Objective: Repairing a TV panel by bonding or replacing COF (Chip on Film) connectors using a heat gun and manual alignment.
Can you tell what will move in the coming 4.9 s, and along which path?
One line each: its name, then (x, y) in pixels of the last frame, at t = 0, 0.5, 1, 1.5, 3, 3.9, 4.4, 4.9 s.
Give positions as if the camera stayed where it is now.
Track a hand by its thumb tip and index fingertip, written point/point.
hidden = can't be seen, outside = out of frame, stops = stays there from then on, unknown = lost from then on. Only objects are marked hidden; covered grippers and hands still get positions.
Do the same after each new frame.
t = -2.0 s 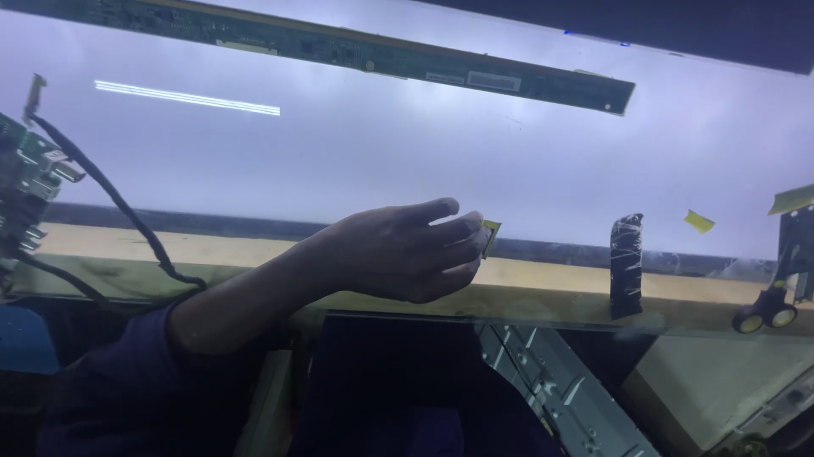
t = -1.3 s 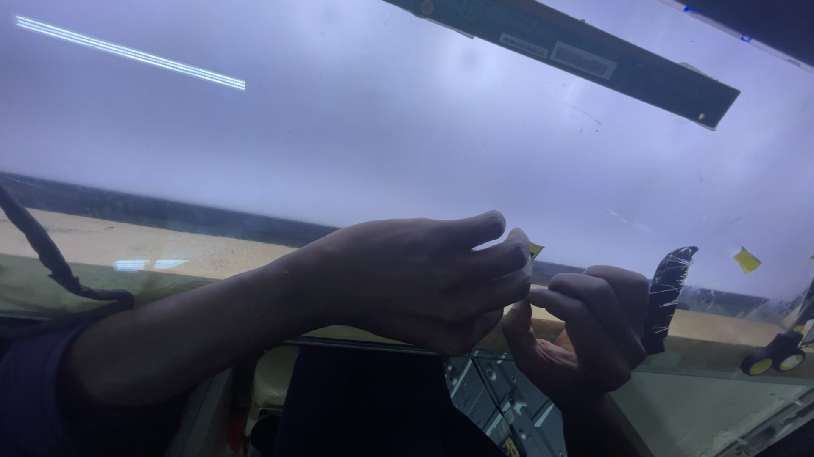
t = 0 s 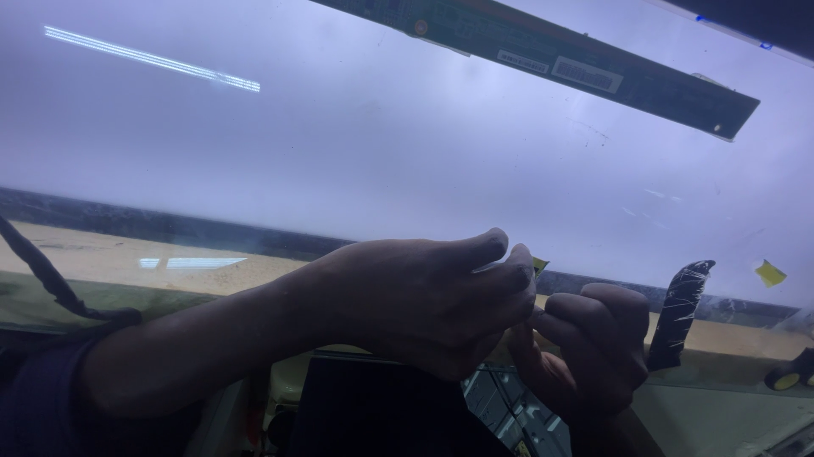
right hand: (519, 309)/(527, 323) (536, 304)/(537, 320) (533, 308)/(533, 318) (544, 297)/(543, 314) (545, 289)/(547, 315) (552, 291)/(561, 312) (527, 292)/(533, 309) (549, 281)/(552, 320)

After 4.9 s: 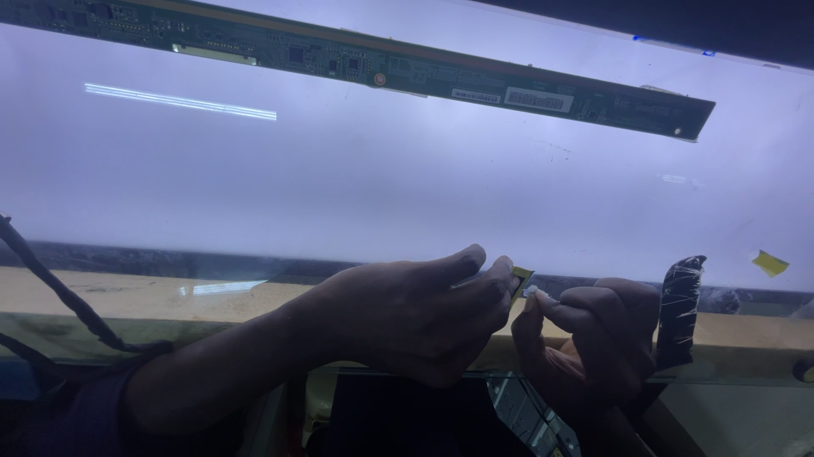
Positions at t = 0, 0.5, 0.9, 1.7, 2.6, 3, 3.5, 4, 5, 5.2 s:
yellow COF film with dark center: (520, 279) (520, 278) (517, 282) (519, 279) (515, 282) (515, 284) (517, 285) (519, 291) (524, 311) (547, 318)
small white cotton wad: (530, 291) (520, 286) (535, 285) (522, 281) (522, 281) (523, 277) (527, 281) (551, 278) (568, 425) (625, 421)
left hand: (487, 313)/(499, 291) (489, 317)/(500, 294) (486, 317)/(495, 292) (488, 315)/(498, 292) (487, 318)/(493, 294) (489, 316)/(495, 293) (490, 317)/(502, 292) (490, 317)/(506, 288) (491, 329)/(511, 300) (507, 317)/(518, 305)
right hand: (538, 286)/(544, 322) (523, 286)/(530, 310) (540, 284)/(545, 316) (523, 279)/(529, 303) (521, 282)/(527, 301) (525, 277)/(529, 302) (534, 276)/(538, 306) (559, 280)/(561, 312) (576, 435)/(575, 429) (630, 421)/(618, 418)

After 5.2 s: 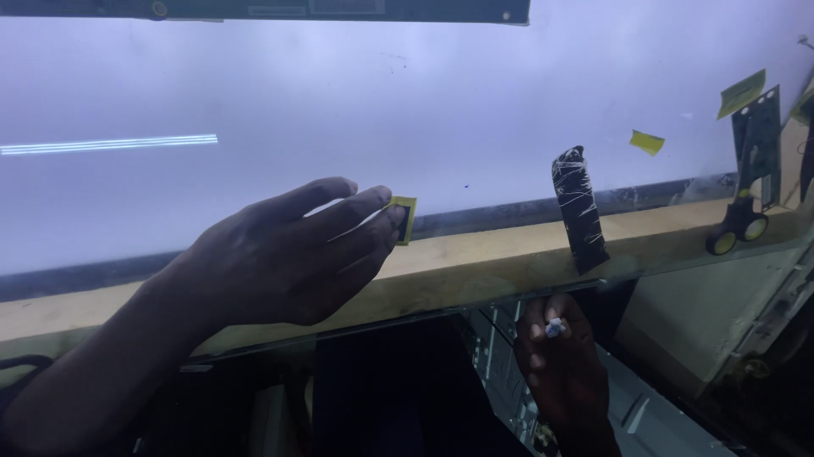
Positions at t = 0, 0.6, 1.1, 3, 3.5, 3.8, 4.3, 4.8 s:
yellow COF film with dark center: (402, 220) (405, 226) (409, 240) hidden hidden (438, 203) stops
small white cotton wad: (556, 328) (569, 323) (577, 369) hidden hidden hidden hidden outside
left hand: (381, 235)/(394, 224) (384, 239)/(395, 239) (340, 245)/(417, 246) outside outside outside unknown
right hand: (558, 326)/(550, 327) (574, 327)/(564, 306) (584, 369)/(573, 361) unknown

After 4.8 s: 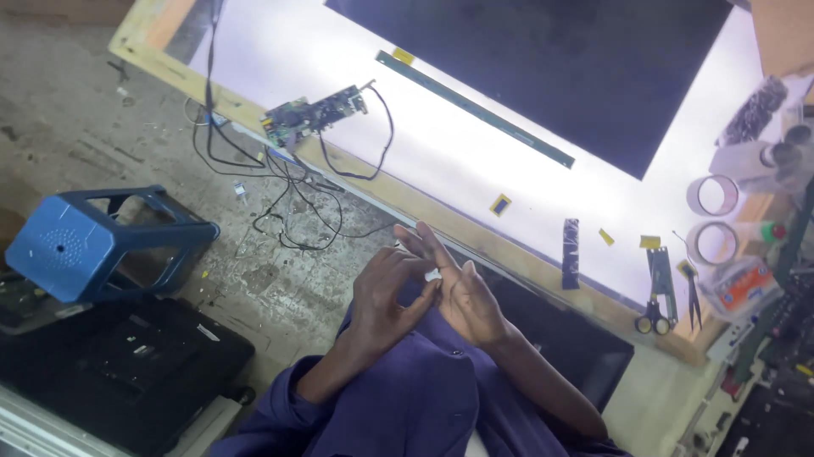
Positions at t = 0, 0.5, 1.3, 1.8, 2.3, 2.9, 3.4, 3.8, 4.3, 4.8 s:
small white cotton wad: (432, 274) (478, 270) (540, 255) (566, 241) (607, 247) (732, 217) (782, 152) (779, 153) (799, 158) (704, 210)
left hand: (442, 280)/(435, 267) (472, 267)/(481, 263) (540, 262)/(547, 241) (574, 245)/(578, 234) (616, 243)/(614, 243) (598, 238)/(599, 235) (508, 210)/(517, 197) (516, 216)/(509, 193) (503, 204)/(514, 191) (495, 210)/(508, 197)
right hand: (474, 265)/(413, 222) (476, 281)/(475, 258) (539, 259)/(531, 255) (562, 250)/(554, 248) (597, 251)/(599, 242) (731, 215)/(726, 224) (786, 149)/(796, 150) (788, 151)/(793, 151) (812, 155)/(805, 158) (712, 220)/(713, 223)

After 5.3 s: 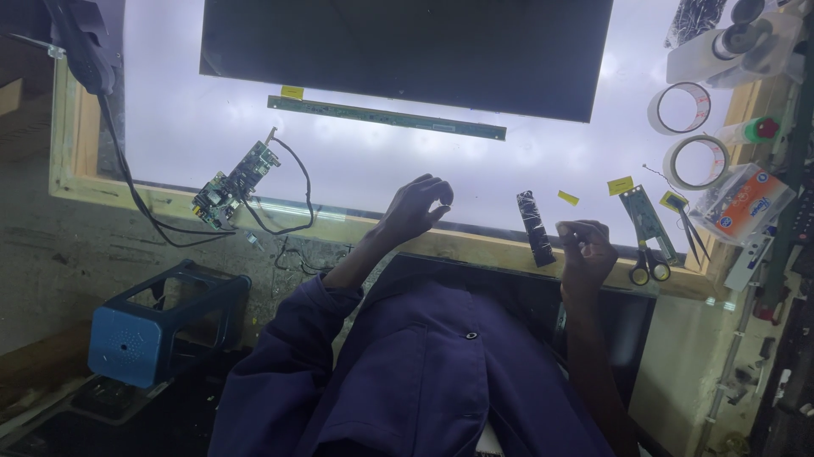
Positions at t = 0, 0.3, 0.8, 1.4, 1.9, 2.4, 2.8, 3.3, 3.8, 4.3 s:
yellow COF film with dark center: (449, 195) (454, 192) (455, 198) (451, 189) (450, 180) (451, 174) (448, 179) stops
small white cotton wad: (562, 230) (538, 240) (499, 246) (469, 234) (469, 231) (474, 220) (454, 208) stops
left hand: (447, 208)/(446, 202) (446, 219)/(448, 212) (453, 210)/(457, 194) (448, 198)/(447, 181) (436, 192)/(445, 190) (435, 196)/(446, 188) (427, 197)/(441, 193) (423, 196)/(438, 195) (424, 198)/(444, 192) (431, 198)/(448, 193)
right hand: (559, 225)/(562, 225) (538, 238)/(539, 241) (496, 244)/(500, 245) (468, 233)/(472, 235) (473, 229)/(474, 235) (477, 219)/(477, 224) (457, 205)/(457, 211) (449, 206)/(454, 214) (465, 207)/(462, 214) (463, 201)/(461, 209)

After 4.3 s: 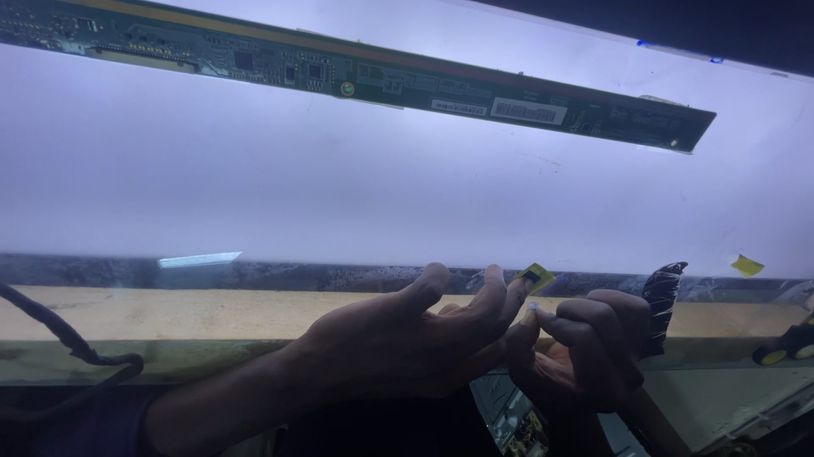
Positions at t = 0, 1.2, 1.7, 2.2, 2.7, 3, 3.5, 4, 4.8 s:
small white cotton wad: (532, 307) (540, 301) (548, 303) (534, 294) (541, 298) (542, 294) (545, 293) (554, 291) (558, 285)
left hand: (469, 304)/(520, 304) (506, 340)/(541, 309) (496, 337)/(538, 313) (498, 334)/(521, 296) (496, 337)/(518, 300) (491, 331)/(515, 298) (481, 325)/(536, 312) (477, 318)/(537, 312) (482, 323)/(535, 309)
right hand: (544, 303)/(541, 324) (549, 299)/(549, 326) (559, 302)/(555, 324) (529, 286)/(539, 319) (548, 295)/(549, 318) (547, 293)/(549, 318) (550, 287)/(554, 314) (562, 290)/(566, 323) (563, 289)/(568, 318)

